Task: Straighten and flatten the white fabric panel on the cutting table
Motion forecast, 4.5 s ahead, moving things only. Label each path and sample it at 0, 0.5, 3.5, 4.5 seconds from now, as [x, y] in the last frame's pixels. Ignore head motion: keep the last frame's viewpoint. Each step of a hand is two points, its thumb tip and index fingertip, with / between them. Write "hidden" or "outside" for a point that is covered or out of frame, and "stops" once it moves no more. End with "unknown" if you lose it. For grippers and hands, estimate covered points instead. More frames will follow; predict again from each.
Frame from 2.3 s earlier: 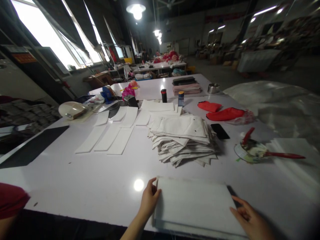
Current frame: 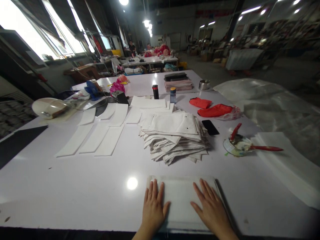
white foam sheet: [109, 140] [109, 140] [124, 184] [190, 203]
left hand: [166, 201]/[163, 184] [164, 202]/[161, 183] [60, 220]/[67, 208] [153, 195]/[151, 192]
right hand: [192, 201]/[194, 184] [203, 145]/[202, 141] [202, 193]/[204, 180] [227, 199]/[224, 190]

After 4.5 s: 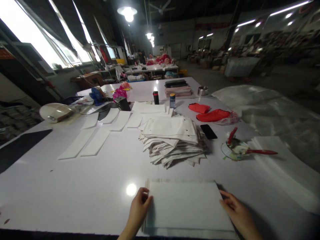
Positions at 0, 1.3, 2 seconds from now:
left hand: [151, 196]/[148, 193] [151, 196]/[149, 194] [163, 204]/[163, 192]

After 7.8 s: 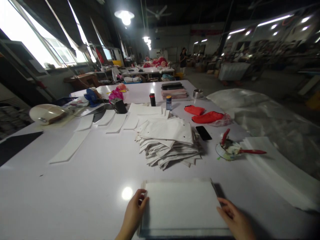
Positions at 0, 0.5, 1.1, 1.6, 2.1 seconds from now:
left hand: [147, 197]/[146, 194] [145, 198]/[146, 194] [146, 198]/[152, 188] [168, 207]/[167, 190] [166, 206]/[166, 188]
right hand: [218, 208]/[217, 201] [218, 209]/[218, 202] [217, 208]/[218, 202] [220, 208]/[219, 201] [187, 202]/[188, 185]

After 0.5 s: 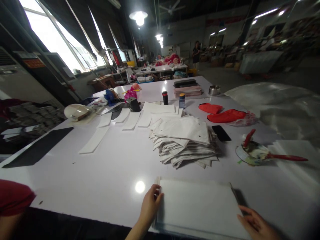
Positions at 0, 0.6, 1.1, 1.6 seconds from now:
left hand: [161, 194]/[161, 190] [161, 194]/[167, 185] [183, 206]/[182, 189] [181, 204]/[181, 186]
right hand: [241, 217]/[239, 209] [240, 216]/[239, 210] [242, 216]/[241, 209] [203, 204]/[205, 187]

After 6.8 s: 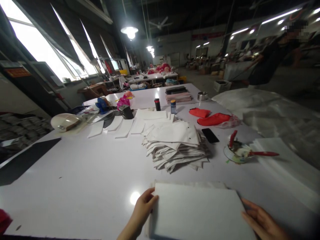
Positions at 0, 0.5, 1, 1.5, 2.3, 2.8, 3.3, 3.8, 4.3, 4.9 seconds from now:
white foam sheet: [198, 212] [194, 209] [196, 210] [192, 209] [194, 209] [192, 203] [178, 195] stops
left hand: [159, 195]/[156, 190] [159, 198]/[157, 194] [157, 197]/[154, 193] [157, 197]/[154, 193] [168, 204]/[170, 190] [177, 214]/[171, 192] [173, 213]/[166, 190] [169, 209]/[164, 192] stops
right hand: [245, 212]/[244, 202] [230, 203]/[230, 198] [229, 204]/[230, 199] [227, 202]/[228, 198] [227, 203]/[228, 198] [179, 211]/[178, 194] unknown

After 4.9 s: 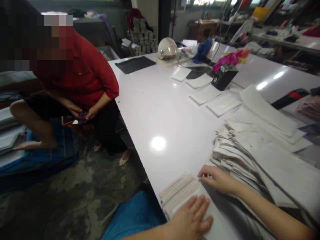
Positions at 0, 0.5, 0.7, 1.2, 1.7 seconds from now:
right hand: [202, 178]/[200, 179] [203, 186]/[198, 183] [205, 187]/[199, 184] [203, 185]/[201, 185] [201, 181]/[199, 183]

